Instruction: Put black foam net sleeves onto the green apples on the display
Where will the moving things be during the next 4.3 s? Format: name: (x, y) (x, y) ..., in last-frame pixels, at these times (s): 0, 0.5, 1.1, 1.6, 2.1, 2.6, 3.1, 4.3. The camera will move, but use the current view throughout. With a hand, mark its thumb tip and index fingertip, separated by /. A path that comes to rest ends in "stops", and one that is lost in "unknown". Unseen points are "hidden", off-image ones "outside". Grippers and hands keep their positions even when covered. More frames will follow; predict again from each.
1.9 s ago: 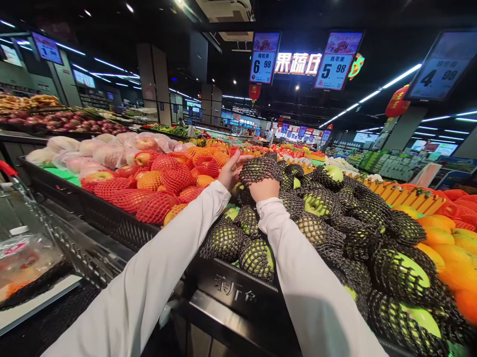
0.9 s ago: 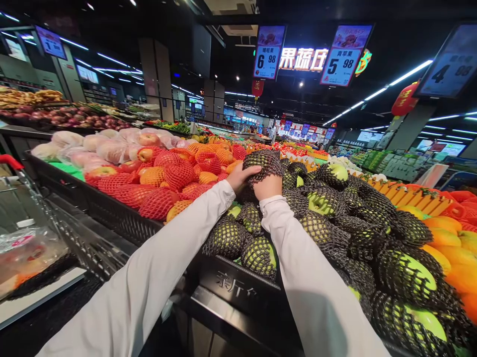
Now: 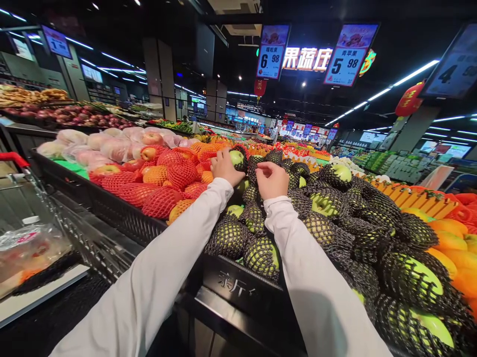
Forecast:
green apple: (235, 211) (235, 211) (235, 211) (234, 207) (233, 202) (260, 168) (269, 160) (253, 183)
left hand: (242, 174)/(230, 151) (251, 171)/(236, 158) (247, 177)/(237, 175) (247, 170)/(233, 172) (240, 166)/(232, 171) unknown
right hand: (258, 171)/(255, 167) (259, 171)/(255, 168) (231, 211)/(237, 204) unknown

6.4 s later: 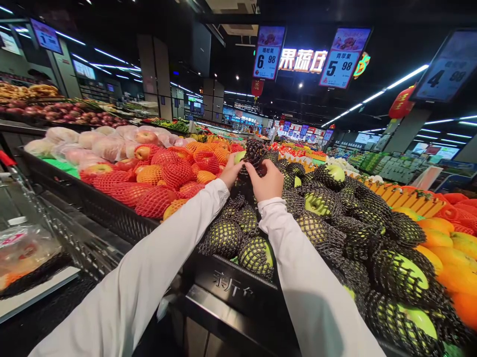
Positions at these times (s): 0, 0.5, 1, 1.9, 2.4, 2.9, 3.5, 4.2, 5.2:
green apple: (244, 160) (244, 161) (245, 163) (248, 166) (267, 163) (269, 163) (254, 168) (279, 165) (243, 165)
black foam net sleeve: (255, 156) (249, 160) (248, 162) (242, 166) (266, 160) (269, 158) (256, 163) (281, 162) (245, 166)
left hand: (246, 159)/(243, 154) (233, 153)/(245, 157) (235, 150)/(246, 154) unknown
right hand: (247, 163)/(255, 169) (263, 170)/(268, 162) (267, 150)/(262, 160) (237, 161)/(251, 163) (246, 161)/(271, 157) (242, 165)/(268, 156) (236, 179)/(259, 160) (257, 158)/(285, 153) (291, 156)/(298, 139)

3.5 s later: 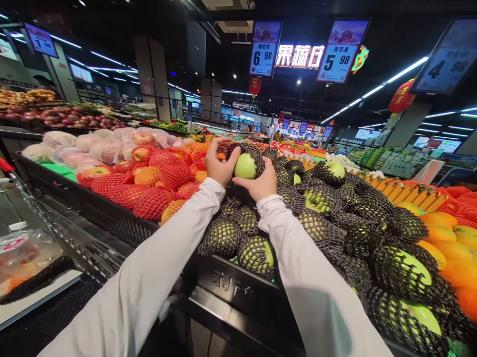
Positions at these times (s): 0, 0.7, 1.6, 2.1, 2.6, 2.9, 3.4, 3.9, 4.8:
green apple: (247, 165) (271, 161) (238, 162) (240, 164) (248, 172) (252, 170) stops
black foam net sleeve: (248, 160) (275, 158) (241, 164) (242, 166) (252, 165) (261, 159) (281, 158) stops
green apple in black foam net: hidden hidden hidden hidden (255, 156) (255, 156) (255, 156) (260, 144) (215, 141)
left hand: (238, 150)/(231, 144) (251, 180)/(258, 155) (249, 168)/(232, 158) (246, 163)/(245, 161) (257, 179)/(258, 174) (256, 174)/(256, 171) (288, 176)/(277, 169) (268, 156)/(252, 136) (222, 152)/(213, 131)
right hand: (234, 178)/(258, 158) (254, 156)/(283, 150) (289, 153)/(296, 135) (243, 160)/(242, 169) (257, 145)/(254, 160) (305, 184)/(303, 188) (307, 178)/(310, 183) (308, 177)/(312, 191) (308, 177)/(311, 190)

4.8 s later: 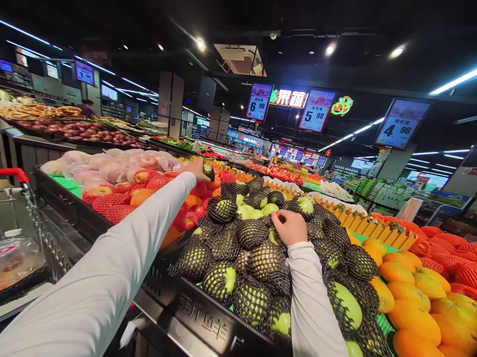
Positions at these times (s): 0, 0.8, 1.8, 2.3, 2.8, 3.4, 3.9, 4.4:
green apple in black foam net: (205, 173) (276, 191) (306, 214) hidden hidden hidden hidden hidden
black foam net sleeve: hidden hidden hidden (262, 187) (265, 200) (268, 193) (273, 194) (278, 195)
left hand: (211, 181)/(205, 163) (284, 197)/(275, 181) (238, 205)/(237, 199) (260, 186)/(259, 183) (258, 203)/(260, 196) (258, 201)/(267, 199) (251, 215)/(250, 213) (255, 216)/(249, 209)
right hand: (273, 213)/(276, 224) (276, 211)/(294, 187) (305, 206)/(305, 204) (273, 208)/(279, 195) (279, 209)/(277, 191) (268, 204)/(267, 202) unknown

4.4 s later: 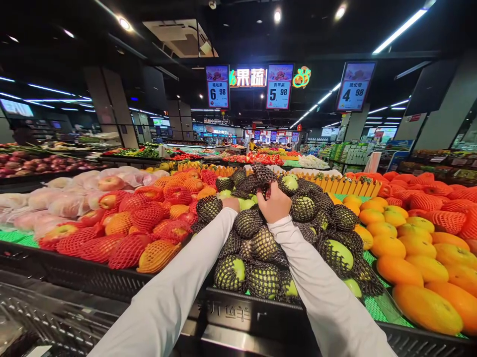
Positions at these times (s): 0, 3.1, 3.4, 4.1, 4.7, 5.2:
green apple: (243, 204) (245, 192) (249, 193) (231, 188) (237, 193) (231, 189)
black foam net sleeve: (264, 180) (255, 191) (256, 192) (234, 186) (240, 193) (235, 189)
left hand: (247, 205)/(239, 201) (240, 183)/(252, 186) (251, 204)/(249, 182) (221, 179)/(236, 182) (231, 186)/(239, 184) (221, 181)/(231, 180)

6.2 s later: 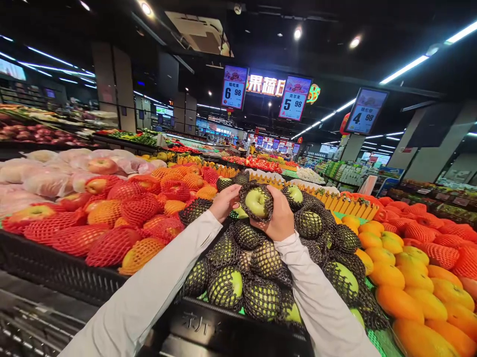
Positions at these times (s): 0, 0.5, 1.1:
left hand: (246, 190)/(244, 192) (250, 195)/(256, 195) (237, 186)/(222, 177)

